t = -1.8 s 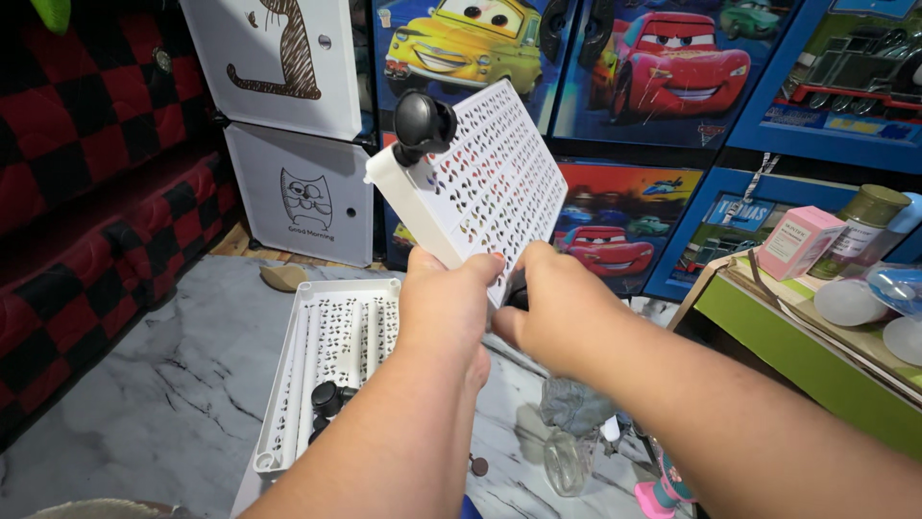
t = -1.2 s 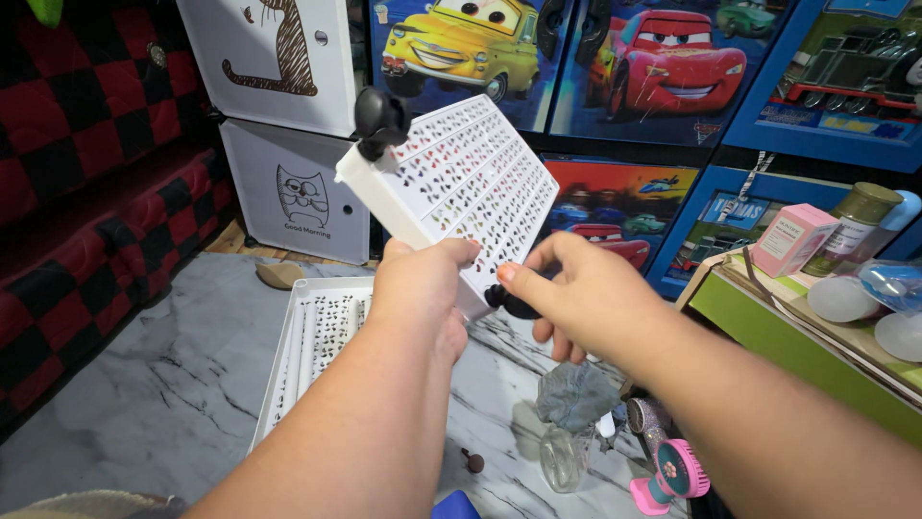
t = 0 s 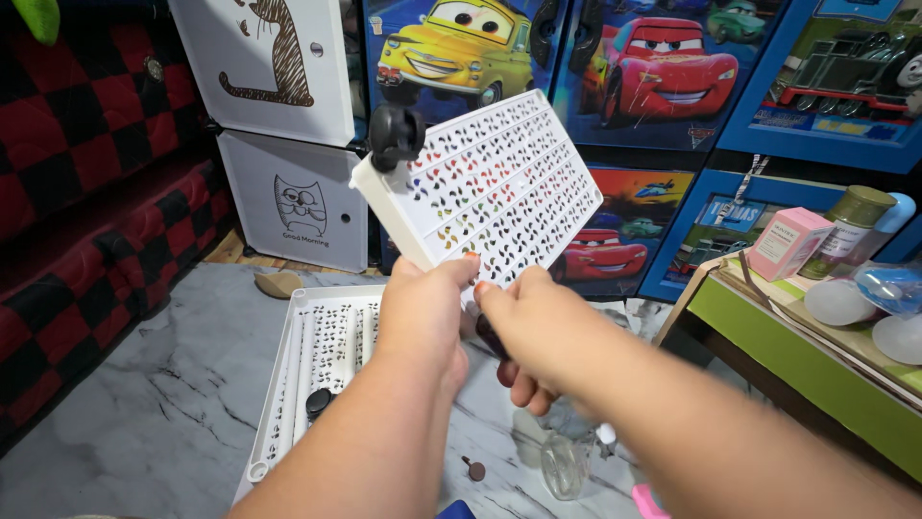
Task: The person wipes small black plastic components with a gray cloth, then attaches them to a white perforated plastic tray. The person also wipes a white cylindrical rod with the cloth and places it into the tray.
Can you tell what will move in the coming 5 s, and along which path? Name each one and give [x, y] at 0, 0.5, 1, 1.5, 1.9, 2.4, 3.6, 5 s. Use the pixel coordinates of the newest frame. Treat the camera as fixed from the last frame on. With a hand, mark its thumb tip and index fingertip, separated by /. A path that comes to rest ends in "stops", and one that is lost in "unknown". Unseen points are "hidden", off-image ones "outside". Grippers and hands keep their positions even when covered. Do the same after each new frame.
white perforated tray: [483, 195] [479, 191] [497, 219] [444, 205] [249, 232] [138, 268] [316, 198] [349, 142]
black caster wheel: [490, 334] [502, 284] [389, 303] [269, 178] outside outside [106, 132] [180, 37]
black caster wheel: [312, 443] [312, 443] [312, 443] [312, 443] [312, 443] [305, 444] [441, 317] [535, 276]
left hand: [469, 259]/[455, 240] [458, 250]/[441, 236] [392, 251]/[409, 241] [412, 291]/[414, 288] [273, 251]/[275, 243] [182, 288]/[179, 282] [378, 227]/[370, 214] [457, 221]/[418, 188]
right hand: [485, 292]/[506, 324] [465, 290]/[501, 323] [621, 228]/[601, 244] [544, 239]/[518, 233] [364, 288]/[344, 288] [326, 456]/[299, 438] [481, 242]/[455, 254] [536, 293]/[509, 253]

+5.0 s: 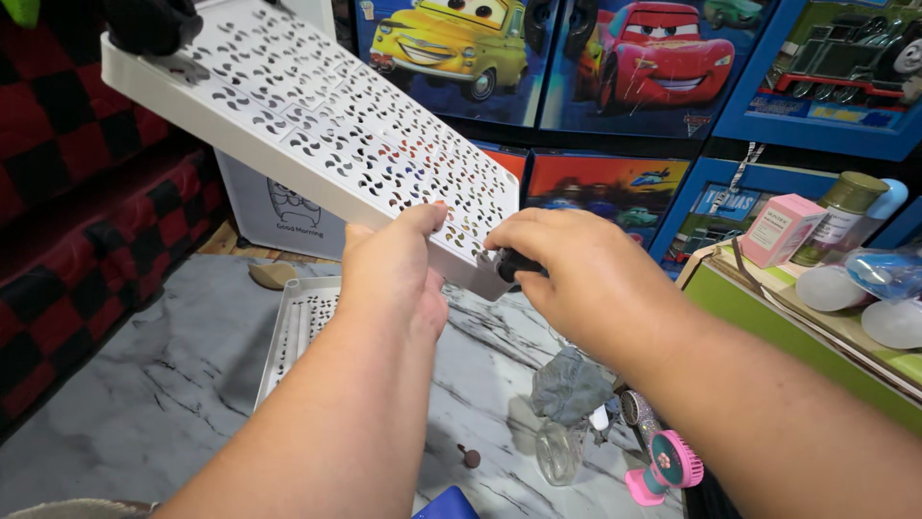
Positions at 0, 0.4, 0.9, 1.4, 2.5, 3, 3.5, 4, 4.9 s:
white perforated tray: [331, 130] [313, 161] [350, 169] [345, 174] [327, 171] [344, 160] [338, 160] [321, 162] [325, 144]
black caster wheel: [150, 22] [120, 81] [188, 50] [185, 52] [177, 34] [179, 26] [147, 28] [147, 25] [164, 32]
black caster wheel: [516, 264] [506, 266] [509, 280] [499, 284] [499, 295] [496, 304] [490, 295] [462, 298] [437, 284]
left hand: [443, 210]/[404, 177] [420, 214]/[390, 198] [436, 233]/[407, 200] [431, 225]/[396, 196] [413, 225]/[388, 197] [421, 225]/[394, 188] [414, 219]/[386, 187] [394, 219]/[368, 181] [393, 212]/[369, 169]
right hand: [523, 282]/[495, 242] [502, 296]/[475, 245] [488, 291]/[512, 294] [510, 316]/[471, 269] [486, 324]/[484, 277] [520, 225]/[481, 311] [494, 257]/[465, 269] [460, 256]/[484, 231] [405, 322]/[414, 261]

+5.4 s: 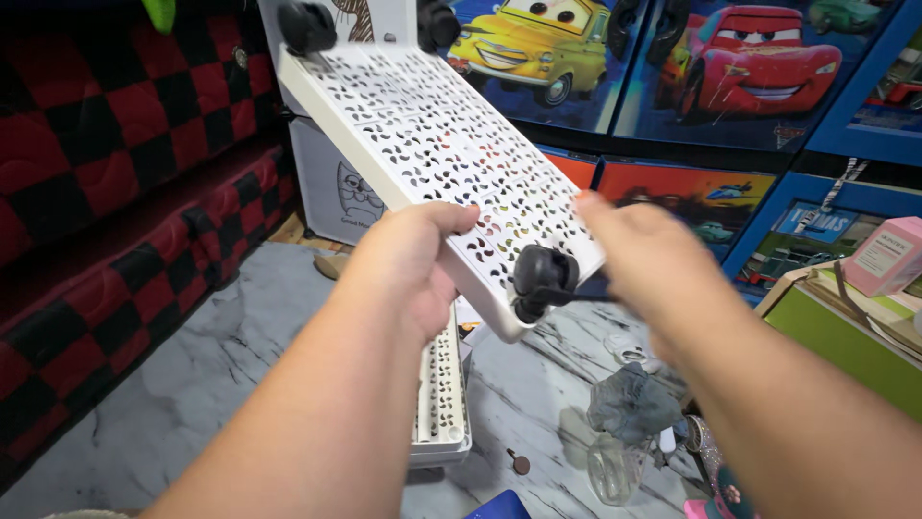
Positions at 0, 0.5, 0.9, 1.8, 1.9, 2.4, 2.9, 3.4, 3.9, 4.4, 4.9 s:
white perforated tray: [447, 173] [448, 193] [344, 230] [261, 218] [276, 205] [379, 147] [471, 123] [544, 117] [549, 121] [484, 149] [486, 142]
black caster wheel: [305, 26] [375, 53] [287, 147] [192, 148] [202, 128] hidden hidden hidden hidden [449, 26] [462, 20]
black caster wheel: [543, 278] [426, 172] [253, 210] [185, 197] [191, 183] [314, 139] [416, 122] [449, 121] [454, 125] [401, 145] [431, 143]
black caster wheel: hidden [383, 381] [383, 381] [368, 375] [401, 323] [524, 193] [606, 225] [676, 221] [682, 217] [604, 233] [606, 245]
left hand: [475, 213]/[469, 182] [387, 220]/[426, 189] [340, 248]/[339, 239] [282, 230]/[273, 227] [293, 217]/[280, 209] [415, 192]/[400, 173] [505, 191]/[488, 162] [545, 187]/[543, 164] [552, 187]/[549, 167] [539, 211]/[533, 196] [535, 231]/[526, 208]
right hand: [581, 194]/[582, 232] [561, 231]/[529, 238] [451, 252]/[411, 262] [385, 391]/[376, 373] [399, 340]/[420, 324] [530, 183]/[523, 158] [574, 240]/[571, 204] [708, 162]/[619, 205] [678, 174]/[613, 202] [604, 219]/[599, 184] [555, 249]/[590, 238]

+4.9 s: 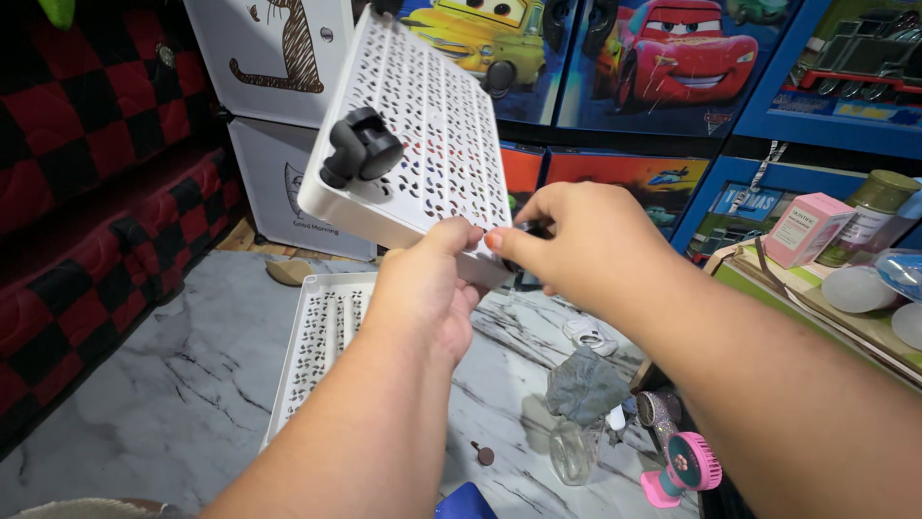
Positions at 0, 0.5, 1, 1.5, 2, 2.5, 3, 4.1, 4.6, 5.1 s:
white perforated tray: [418, 144] [422, 157] [423, 164] [419, 162] [424, 210] [547, 210] [571, 287] [544, 293] [522, 310] [514, 337]
black caster wheel: [381, 26] [394, 21] [379, 42] [407, 21] hidden hidden hidden hidden hidden hidden
black caster wheel: [363, 147] [360, 142] [359, 150] [381, 137] [409, 135] hidden hidden hidden hidden hidden
black caster wheel: [530, 238] [521, 242] [529, 246] [512, 276] [514, 244] hidden hidden hidden hidden hidden
left hand: [470, 229]/[463, 208] [480, 226]/[472, 206] [473, 231]/[467, 218] [469, 238]/[455, 224] [499, 217]/[503, 235] [501, 238]/[496, 231] [484, 353]/[476, 315] [514, 323]/[519, 316] [494, 345]/[491, 316] [473, 366]/[473, 342]
right hand: [488, 245]/[523, 233] [530, 225]/[515, 209] [526, 201]/[551, 244] [513, 259]/[517, 260] [496, 294]/[500, 225] [615, 235]/[603, 240] [640, 281]/[635, 289] [564, 316]/[547, 296] [540, 329]/[538, 321] [528, 363]/[530, 349]

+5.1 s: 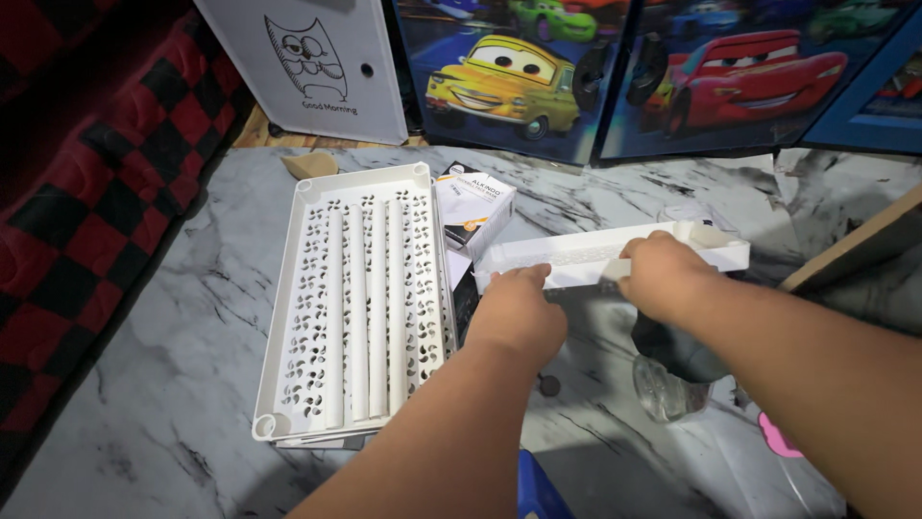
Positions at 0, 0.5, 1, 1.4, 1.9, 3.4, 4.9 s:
white perforated tray: [605, 257] [589, 269] [577, 266] [595, 331] stops
gray cloth: [677, 346] [677, 346] [677, 346] [677, 346] [694, 319] [815, 144] [714, 431]
white cylindrical rod: [396, 307] [396, 307] [396, 307] [396, 307] [372, 273] [726, 356] [545, 172]
left hand: [543, 305]/[541, 266] [533, 324]/[540, 288] [512, 303]/[522, 270] [401, 344]/[390, 312] [397, 344]/[395, 301] [657, 258]/[683, 298] [518, 214]/[548, 217]
right hand: [623, 284]/[625, 262] [607, 331]/[617, 297] [582, 318]/[588, 286] [625, 301]/[614, 276] [713, 344]/[706, 315] [836, 22]/[735, 82] [713, 390]/[728, 362]

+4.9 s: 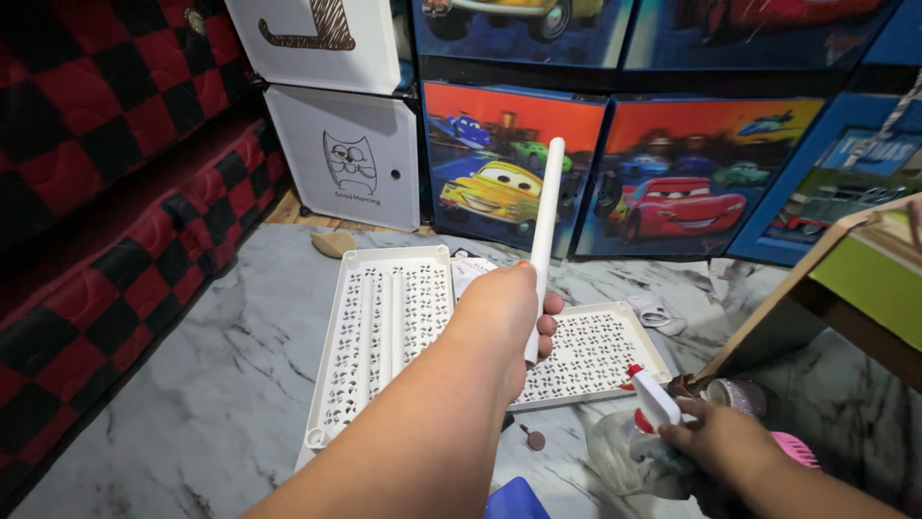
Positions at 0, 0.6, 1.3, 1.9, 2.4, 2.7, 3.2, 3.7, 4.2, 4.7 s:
gray cloth: [670, 461] [634, 212] [754, 203] [731, 274] [760, 278] [676, 300] [645, 307] [672, 269] [651, 319] [656, 298]
white cylindrical rod: [543, 245] [659, 195] [694, 309] [723, 304] [761, 313] [695, 284] [702, 258] [684, 290] [692, 261] [686, 275]
left hand: [525, 270]/[542, 274] [622, 257]/[637, 270] [652, 293]/[691, 324] [662, 316]/[637, 328] [698, 328]/[671, 332] [684, 330]/[640, 311] [669, 302]/[645, 314] [655, 291]/[670, 329] [685, 319]/[628, 306] [637, 264]/[649, 302]
right hand: [667, 427]/[679, 407] [618, 220]/[626, 199] [780, 147]/[740, 155] [753, 200]/[722, 214] [783, 183]/[743, 198] [697, 216]/[675, 232] [673, 226]/[652, 243] [696, 211]/[665, 226] [659, 232]/[640, 251] [655, 233]/[635, 266]

